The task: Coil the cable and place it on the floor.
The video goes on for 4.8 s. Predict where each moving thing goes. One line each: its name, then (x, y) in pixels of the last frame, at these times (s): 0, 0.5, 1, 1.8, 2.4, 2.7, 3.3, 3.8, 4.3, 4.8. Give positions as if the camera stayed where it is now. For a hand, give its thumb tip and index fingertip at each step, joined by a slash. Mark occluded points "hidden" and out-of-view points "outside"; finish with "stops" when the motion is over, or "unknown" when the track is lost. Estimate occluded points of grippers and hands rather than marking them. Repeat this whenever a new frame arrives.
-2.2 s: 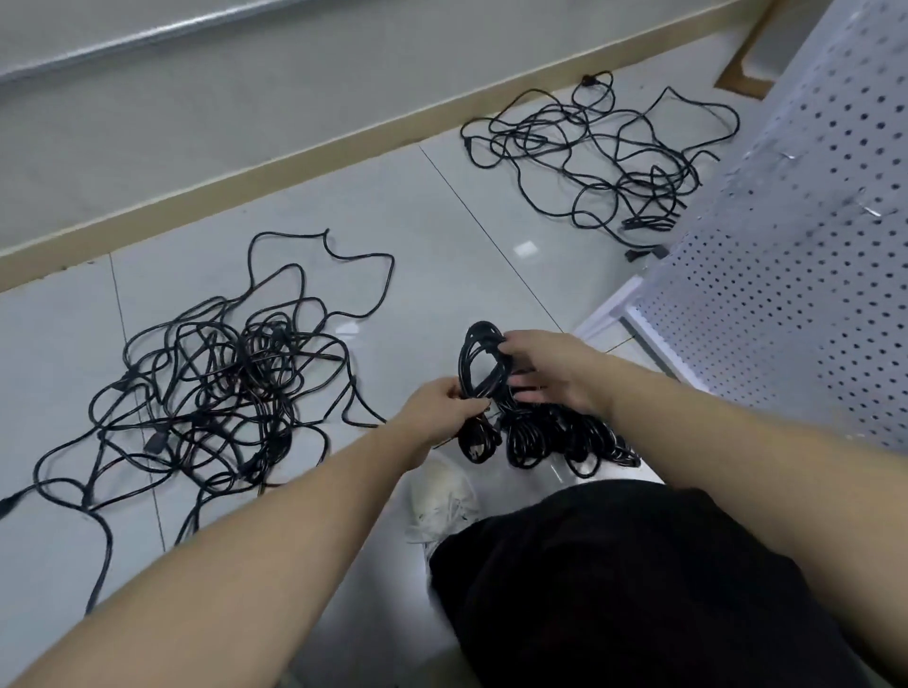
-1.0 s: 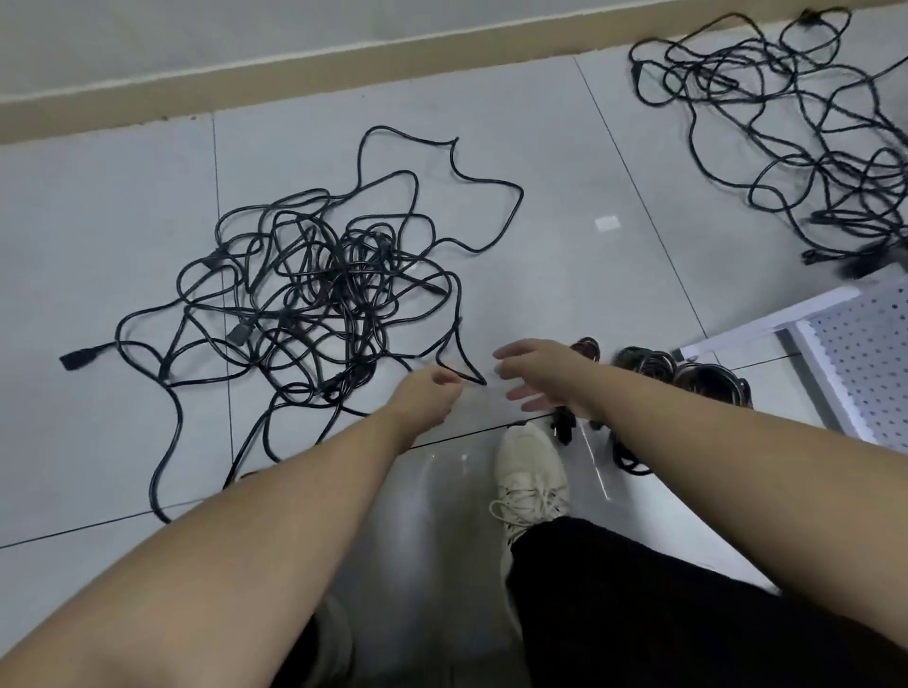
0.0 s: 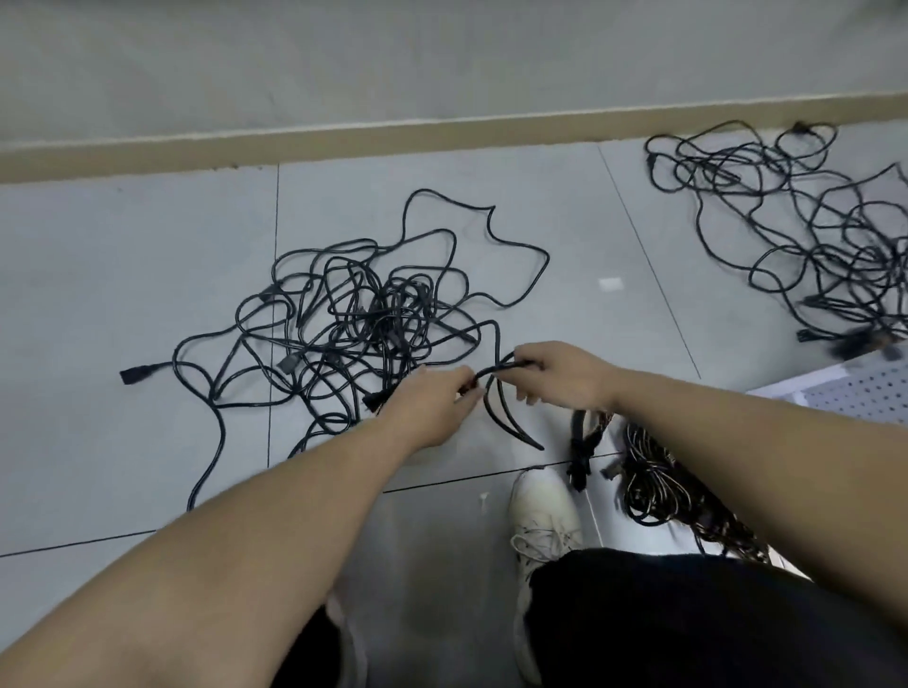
long black power cable: (491, 373) (485, 337) (375, 320) (334, 425) (240, 379) (223, 336) (281, 356) (262, 389) (238, 339) (165, 411)
left hand: (481, 386)/(469, 394) (426, 380)/(385, 417) (221, 350)/(220, 381) (181, 477)/(192, 498) (231, 413)/(222, 475) (43, 376)/outside (148, 437)/(83, 458) (145, 406)/(142, 466) outside outside/(23, 366)
right hand: (494, 374)/(515, 390) (512, 361)/(559, 389) (533, 326)/(546, 368) (457, 376)/(493, 419) (224, 406)/(342, 449) (339, 452)/(391, 485) (458, 285)/(447, 346) (323, 472)/(433, 511) (456, 452)/(498, 466) (283, 415)/(338, 424)

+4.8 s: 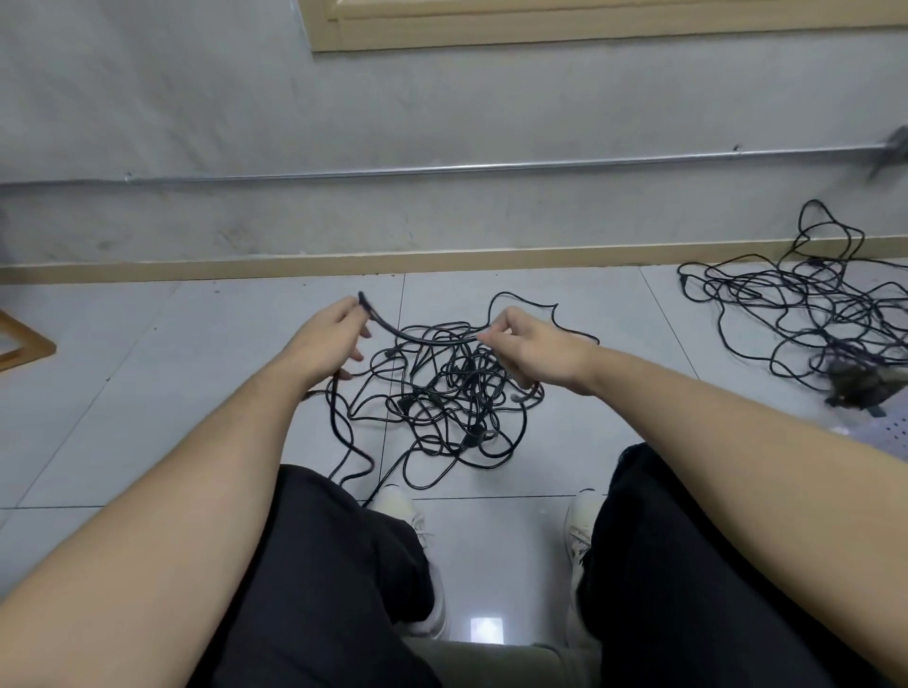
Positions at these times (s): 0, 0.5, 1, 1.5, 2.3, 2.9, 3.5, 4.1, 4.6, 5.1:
long black power cable: (423, 340) (469, 342) (493, 308) (471, 311) (526, 317) (556, 352) (526, 344) (536, 324) (554, 386) (526, 366)
left hand: (365, 303)/(378, 318) (402, 360)/(420, 319) (461, 299)/(438, 320) (401, 298)/(405, 313) (478, 308)/(463, 344) (539, 342)/(512, 368) (503, 342)/(497, 352) (507, 333)/(494, 360) (549, 373)/(542, 394) (487, 361)/(454, 378)
right hand: (478, 333)/(495, 344) (491, 331)/(507, 341) (479, 363)/(500, 387) (520, 337)/(530, 363) (533, 367)/(555, 377) (541, 382)/(571, 391) (556, 346)/(565, 360) (567, 361)/(599, 371) (542, 392)/(562, 387) (580, 347)/(596, 365)

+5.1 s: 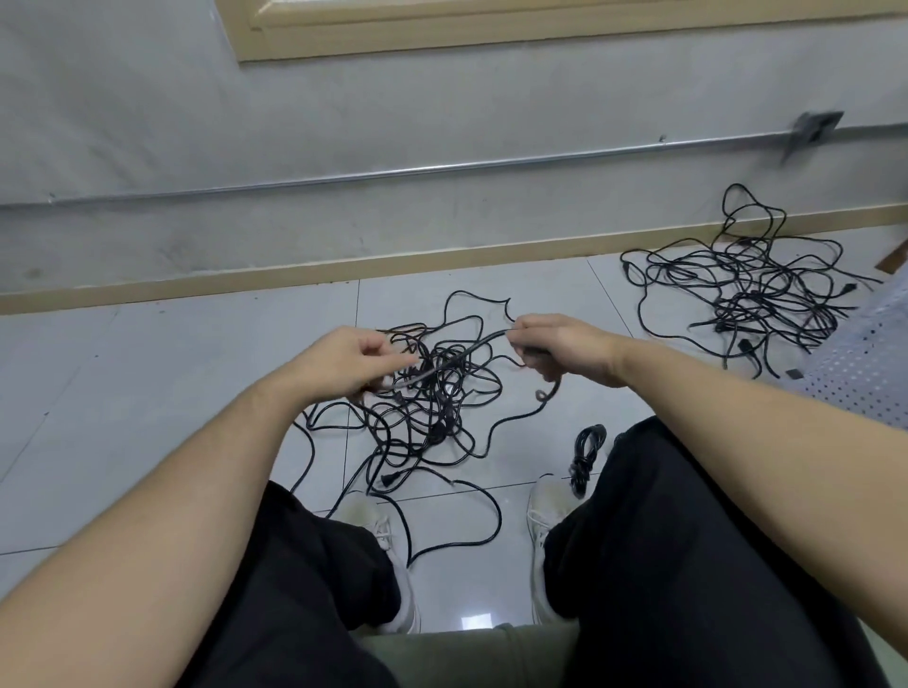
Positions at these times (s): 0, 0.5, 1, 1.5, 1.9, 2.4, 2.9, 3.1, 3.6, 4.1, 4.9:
long black power cable: (457, 357) (475, 319) (462, 347) (473, 377) (477, 351) (454, 302) (464, 326) (469, 290) (483, 316) (491, 345) (380, 326)
left hand: (418, 356)/(388, 376) (432, 296)/(414, 339) (457, 349)/(453, 356) (416, 348)/(378, 370) (490, 360)/(483, 373) (397, 277)/(398, 320) (466, 331)/(487, 339) (454, 302)/(465, 304) (501, 322)/(504, 324) (496, 323)/(513, 342) (368, 246)/(380, 252)
right hand: (507, 336)/(522, 351) (482, 381)/(517, 395) (470, 357)/(482, 368) (531, 374)/(569, 374) (471, 333)/(492, 355) (507, 328)/(525, 350) (473, 310)/(485, 330) (494, 285)/(494, 300) (496, 254)/(502, 273) (518, 263)/(513, 280) (440, 372)/(484, 370)

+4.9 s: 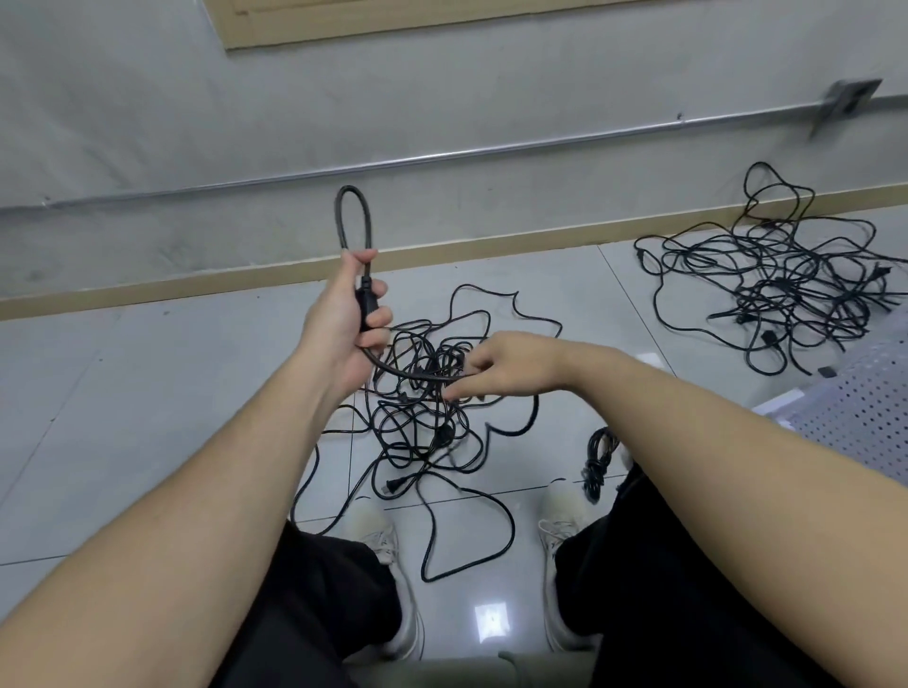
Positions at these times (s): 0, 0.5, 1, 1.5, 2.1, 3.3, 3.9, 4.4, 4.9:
long black power cable: (373, 340) (469, 325) (479, 326) (476, 330) (494, 331) (378, 341) (456, 336) (469, 324) (482, 322)
left hand: (358, 252)/(372, 258) (429, 288)/(452, 311) (496, 331)/(492, 340) (485, 311)/(479, 335) (505, 311)/(514, 337) (323, 291)/(351, 301) (419, 282)/(478, 342) (475, 292)/(466, 335) (495, 296)/(483, 345)
right hand: (439, 390)/(489, 386) (507, 256)/(499, 279) (489, 252)/(509, 274) (506, 250)/(520, 281) (513, 239)/(486, 260) (449, 373)/(466, 388) (446, 324)/(480, 331) (490, 294)/(486, 304) (485, 265)/(527, 263)

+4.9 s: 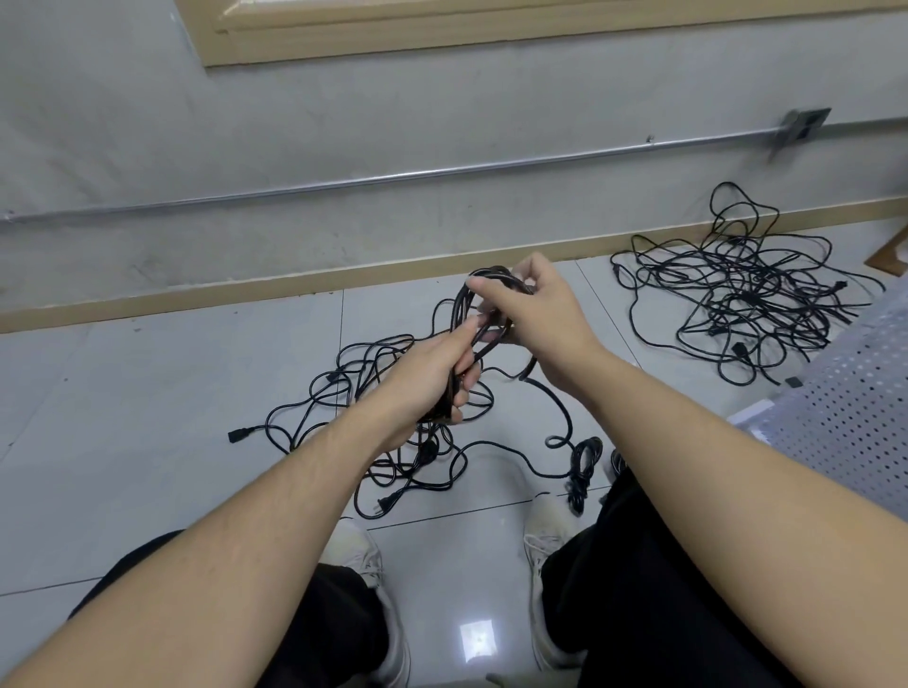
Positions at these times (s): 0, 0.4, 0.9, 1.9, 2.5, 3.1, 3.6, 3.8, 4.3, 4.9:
long black power cable: (465, 340) (491, 346) (455, 333) (348, 326) (423, 329) (454, 338) (475, 332) (477, 330) (476, 329) (366, 303)
left hand: (479, 314)/(467, 363) (515, 346)/(523, 366) (455, 294)/(478, 324) (318, 289)/(344, 310) (399, 282)/(427, 329) (457, 316)/(450, 365) (497, 336)/(485, 363) (506, 357)/(468, 368) (510, 333)/(492, 355) (375, 261)/(386, 287)
right hand: (468, 284)/(509, 282) (491, 262)/(527, 282) (492, 264)/(459, 307) (448, 342)/(449, 358) (445, 312)/(445, 329) (480, 308)/(492, 328) (477, 272)/(502, 267) (474, 265)/(492, 279) (477, 245)/(493, 271) (437, 392)/(462, 401)

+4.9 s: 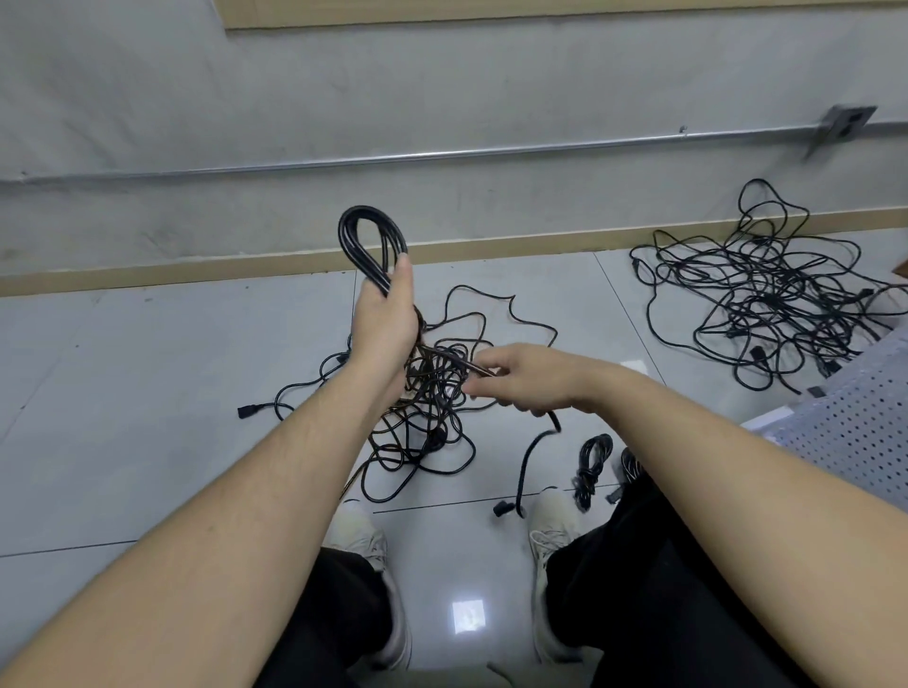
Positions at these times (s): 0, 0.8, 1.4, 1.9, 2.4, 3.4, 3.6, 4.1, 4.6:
long black power cable: (393, 291) (500, 330) (500, 323) (483, 310) (427, 299) (502, 400) (503, 408) (522, 415) (482, 348)
left hand: (405, 247)/(414, 275) (519, 328)/(510, 352) (526, 316)/(530, 337) (507, 293)/(515, 321) (455, 272)/(456, 283) (547, 395)/(523, 436) (520, 440)/(486, 441) (557, 439)/(511, 446) (493, 316)/(470, 326)
right hand: (461, 386)/(485, 396) (510, 273)/(531, 295) (513, 247)/(511, 253) (512, 246)/(501, 270) (461, 344)/(470, 351) (504, 380)/(544, 350) (506, 372)/(526, 355) (513, 346)/(533, 345) (498, 379)/(518, 405)

